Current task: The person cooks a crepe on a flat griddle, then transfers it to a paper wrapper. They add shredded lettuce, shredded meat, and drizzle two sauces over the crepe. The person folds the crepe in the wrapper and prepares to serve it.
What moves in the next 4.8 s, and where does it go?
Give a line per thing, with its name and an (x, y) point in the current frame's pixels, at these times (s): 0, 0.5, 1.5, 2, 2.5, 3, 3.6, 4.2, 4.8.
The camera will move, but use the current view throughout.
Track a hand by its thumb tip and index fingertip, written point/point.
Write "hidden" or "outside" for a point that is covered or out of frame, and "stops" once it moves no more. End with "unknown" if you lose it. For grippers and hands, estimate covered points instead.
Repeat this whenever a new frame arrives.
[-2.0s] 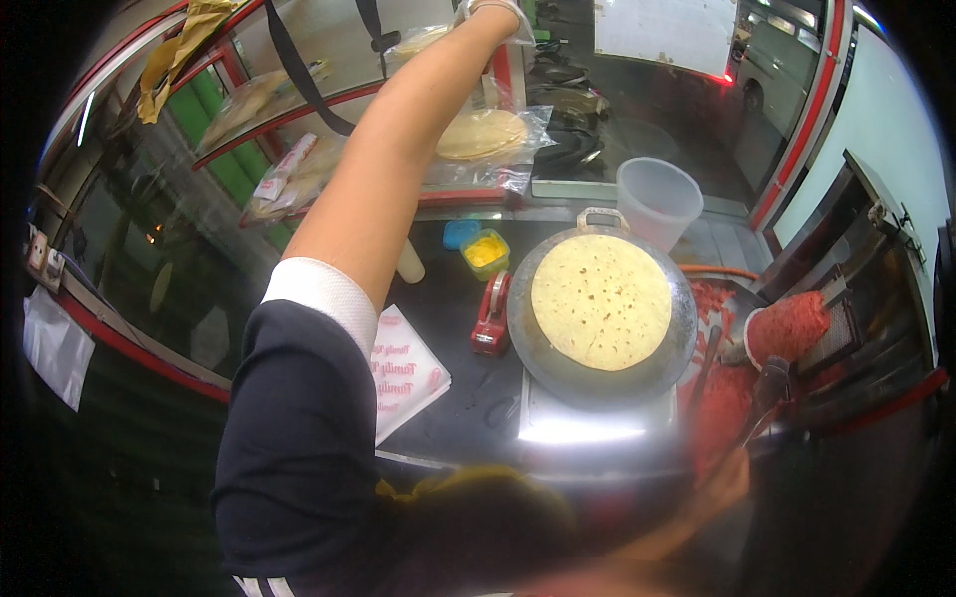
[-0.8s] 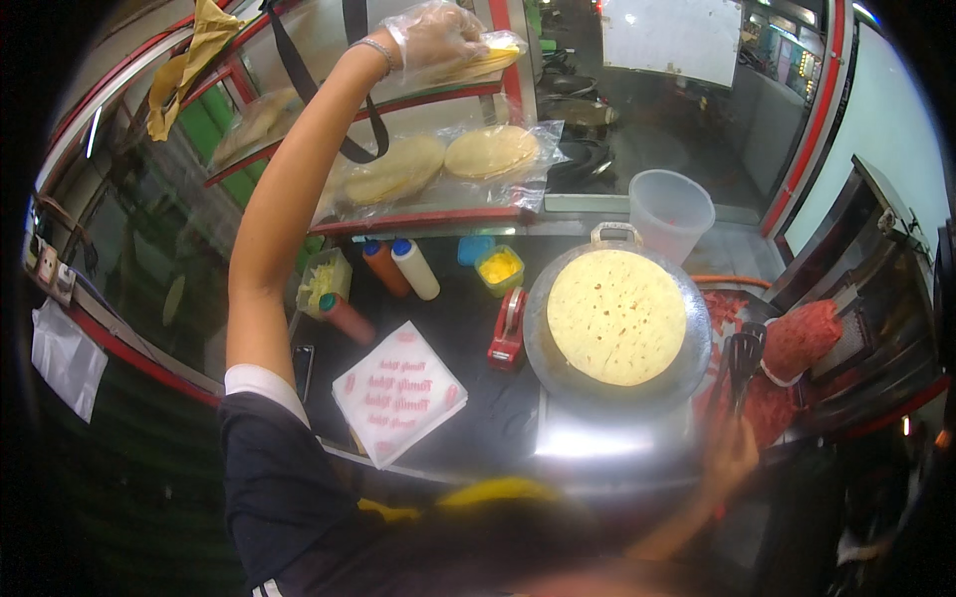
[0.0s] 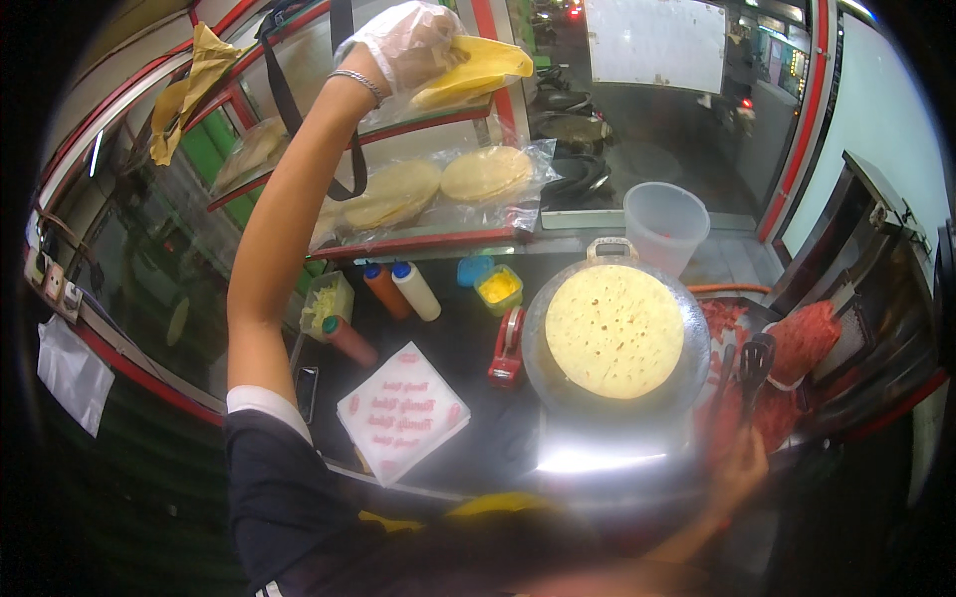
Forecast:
large browned crepe: (614, 330) (614, 330) (614, 332) (621, 300) (601, 367) (606, 366) (399, 397) (404, 414) (404, 414)
small pale crepe: (478, 67) (483, 29) hidden hidden hidden hidden hidden hidden hidden
metal tongs: (751, 381) (741, 376) (697, 400) (661, 289) (670, 358) (657, 341) (419, 440) (525, 454) (650, 490)
left hand: (452, 58)/(442, 45) outside (472, 184)/(460, 183) (328, 360)/(325, 379) (332, 413)/(336, 435) (333, 418)/(335, 435) (365, 418)/(377, 415) (331, 382)/(337, 381) (469, 76)/(468, 71)
right hand: (743, 429)/(742, 422) (736, 422)/(734, 418) (718, 434)/(723, 414) (696, 315)/(686, 314) (706, 379)/(706, 355) (697, 363)/(698, 373) (439, 464)/(430, 434) (489, 477)/(492, 485) (650, 496)/(634, 514)

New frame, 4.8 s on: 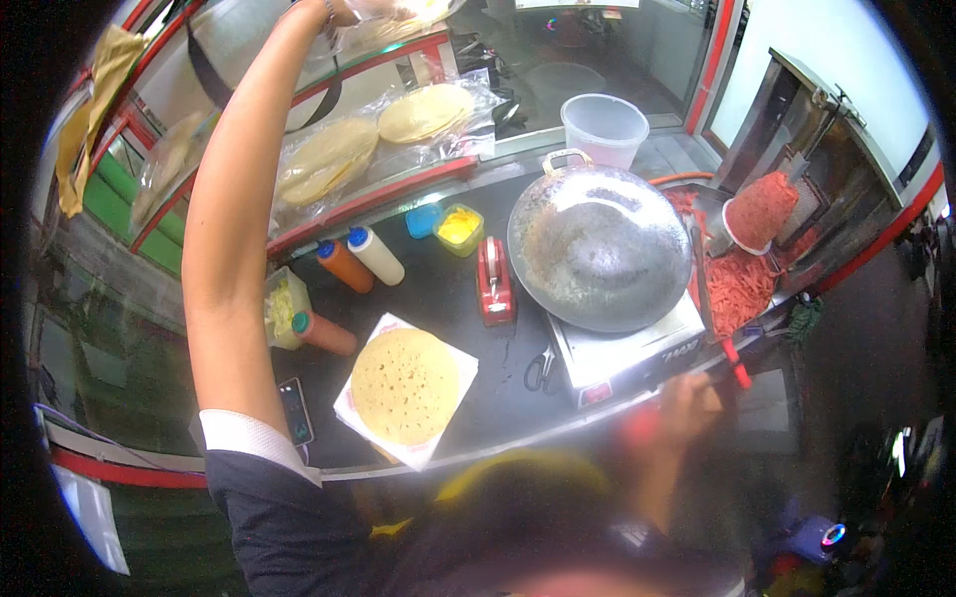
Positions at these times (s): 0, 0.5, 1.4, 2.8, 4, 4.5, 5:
small pale crepe: hidden (380, 17) (583, 234) stops
metal tongs: (681, 369) (778, 354) (775, 364) (541, 354) (487, 339) (451, 371) (456, 378)
handful of shredded lettuce: hidden hidden hidden hidden (236, 325) (361, 378) (371, 379)
left hand: (401, 16)/(395, 14) (385, 12)/(383, 5) (509, 239)/(508, 228) (288, 336)/(284, 337) (269, 328)/(270, 316) (412, 399)/(407, 363) (416, 399)/(411, 368)
right hand: (684, 375)/(676, 397) (726, 350)/(719, 374) (723, 369)/(712, 385) (510, 392)/(523, 393) (478, 376)/(486, 374) (480, 400)/(475, 367) (482, 403)/(476, 369)

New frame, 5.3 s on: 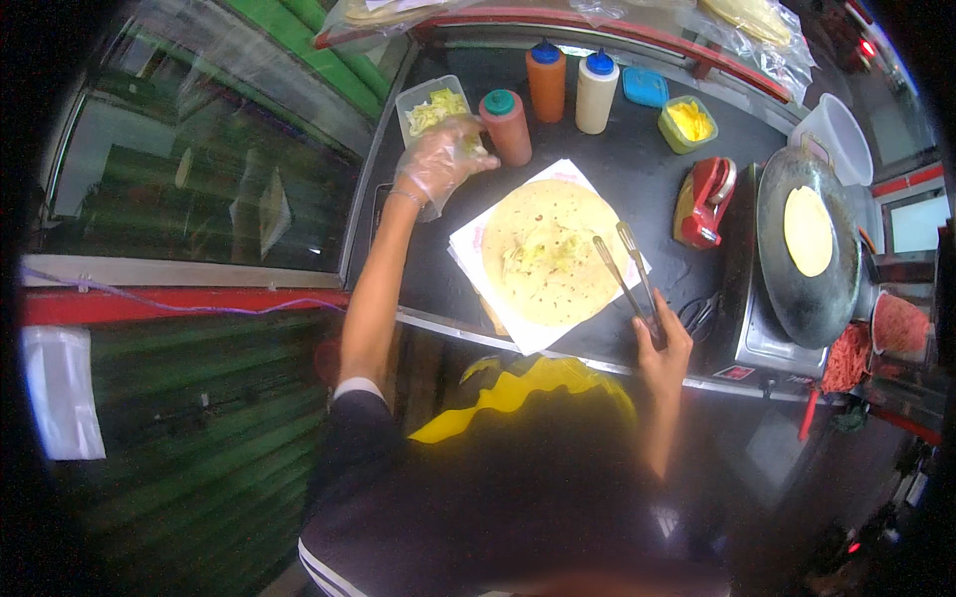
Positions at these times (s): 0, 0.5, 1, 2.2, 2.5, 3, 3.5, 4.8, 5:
metal tongs: (632, 281) (628, 267) (631, 268) (605, 275) (626, 277) (611, 271) (626, 274) (620, 284) (616, 287)
left hand: (488, 149)/(482, 133) (458, 140)/(455, 124) (430, 103)/(425, 89) (538, 262)/(547, 229) (531, 273)/(533, 234) (517, 179)/(507, 173) (452, 138)/(448, 130) (526, 258)/(525, 249) (520, 239)/(525, 222)
right hand: (637, 320)/(656, 287) (637, 313)/(655, 275) (643, 310)/(660, 273) (623, 315)/(629, 278) (636, 323)/(650, 290) (621, 315)/(636, 279) (639, 322)/(655, 285) (632, 327)/(646, 289) (628, 329)/(641, 293)

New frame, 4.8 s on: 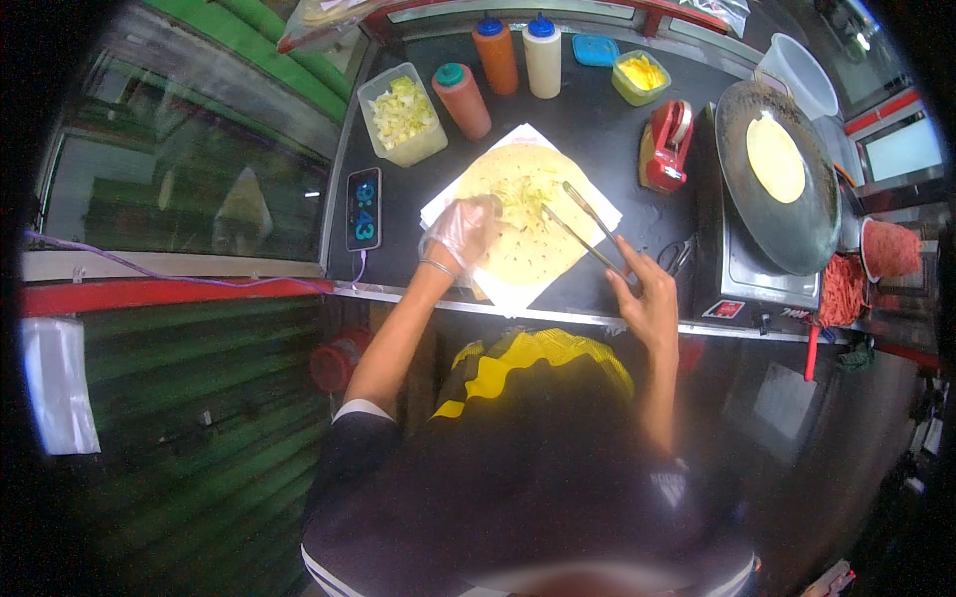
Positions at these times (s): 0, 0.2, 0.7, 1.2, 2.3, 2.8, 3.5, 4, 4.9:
metal tongs: (592, 234) (588, 237) (562, 229) (568, 212) (685, 187) (832, 210) (830, 239) (822, 208) (865, 210)
small clump of shredded lettuce: hidden (491, 193) (471, 137) (403, 97) hidden hidden hidden hidden hidden
bunch of shredded red meat: hidden hidden hidden hidden hidden hidden hidden (827, 181) (866, 177)
left hand: (498, 224)/(496, 216) (487, 203)/(491, 187) (458, 133)/(462, 121) (410, 104)/(405, 80) (493, 224)/(485, 183) (441, 196)/(433, 168) (453, 204)/(433, 166) (463, 216)/(441, 177) (454, 193)/(434, 163)
right hand: (610, 276)/(619, 236) (607, 278)/(615, 241) (586, 269)/(590, 230) (585, 248)/(590, 214) (695, 264)/(704, 233) (824, 222)/(821, 228) (826, 258)/(820, 263) (825, 231)/(812, 237) (868, 250)/(864, 236)

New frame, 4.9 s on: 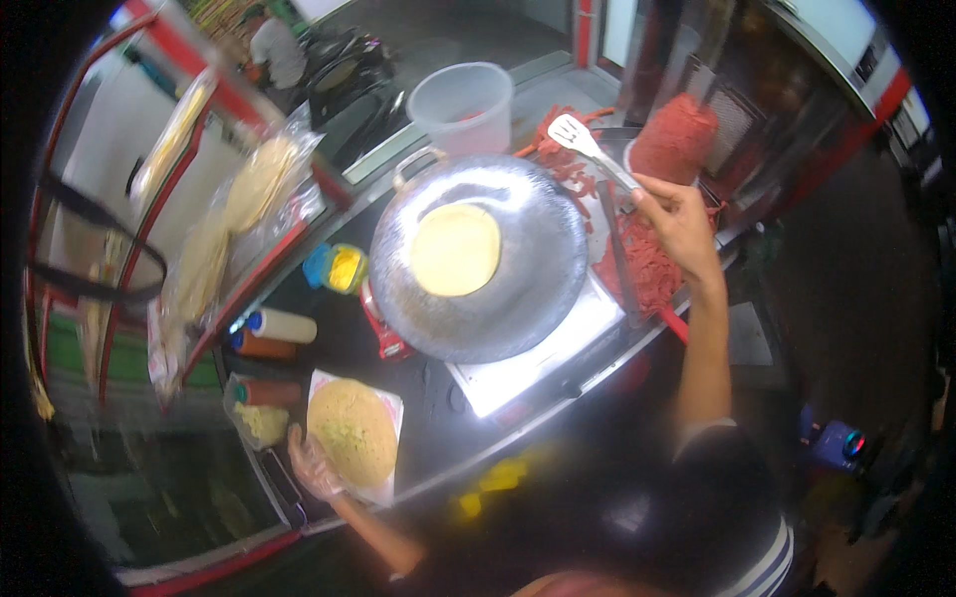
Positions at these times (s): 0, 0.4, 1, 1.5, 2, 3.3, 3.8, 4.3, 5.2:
metal tongs: (597, 157) (441, 341) (387, 431) (387, 437) (594, 249) (584, 176) (391, 438) (398, 432) (619, 236)
bunch of shredded red meat: (556, 134) (388, 354) (348, 452) (363, 445) stops
left hand: (313, 442)/(293, 427) (362, 447)/(327, 428) (364, 455)/(343, 433) (373, 451)/(363, 440) (304, 471)/(299, 460) (335, 445)/(313, 433) (360, 457)/(348, 447) (369, 455)/(355, 443) (334, 469)/(326, 464)
right hand: (634, 194)/(625, 179) (483, 357)/(472, 332) (417, 429)/(396, 416) (422, 439)/(399, 419) (622, 298)/(618, 277) (618, 205)/(610, 191) (420, 439)/(402, 420) (432, 434)/(411, 412) (642, 243)/(652, 269)

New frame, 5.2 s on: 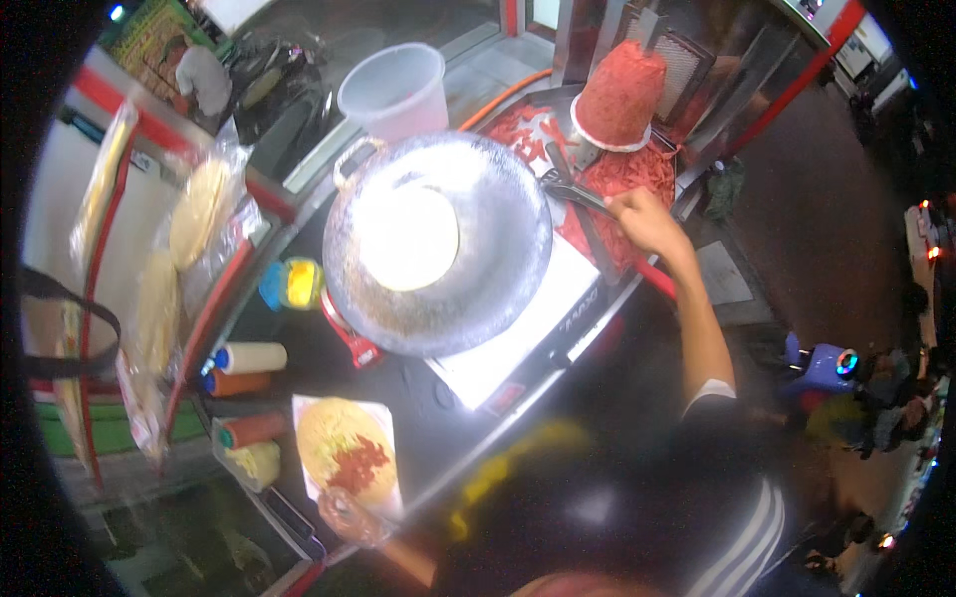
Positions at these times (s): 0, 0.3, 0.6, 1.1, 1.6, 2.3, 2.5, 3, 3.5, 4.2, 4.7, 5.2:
small pale crepe: (409, 237) (409, 237) (409, 237) (409, 237) (409, 237) (409, 237) (409, 237) (409, 237) (409, 237) (409, 237) (453, 211) (469, 212)
metal tongs: (580, 194) (538, 138) (560, 131) (392, 455) (430, 261) (406, 316) (380, 439) (433, 254) (439, 220) (378, 434) (470, 222) hidden
strip of red meat: hidden hidden hidden (346, 305) (346, 305) (346, 305) (346, 305) (368, 276) (386, 252) hidden hidden hidden
left hand: (339, 493)/(329, 490) (335, 487)/(326, 485) (343, 488)/(335, 484) (370, 489)/(345, 484) (381, 461)/(355, 456) (365, 478)/(348, 479) (388, 460)/(365, 452) (383, 486)/(365, 486) (353, 480)/(342, 478) (345, 494)/(335, 492) (326, 483)/(315, 480) (244, 408)/(234, 417)
right hand: (605, 197)/(618, 222) (551, 150)/(555, 163) (588, 161)/(585, 150) (417, 458)/(401, 439) (472, 282)/(457, 244) (469, 312)/(440, 297) (420, 427)/(393, 416) (479, 272)/(462, 243) (483, 226)/(465, 199) (416, 418)/(389, 406) (546, 227)/(501, 209) (605, 174)/(612, 143)

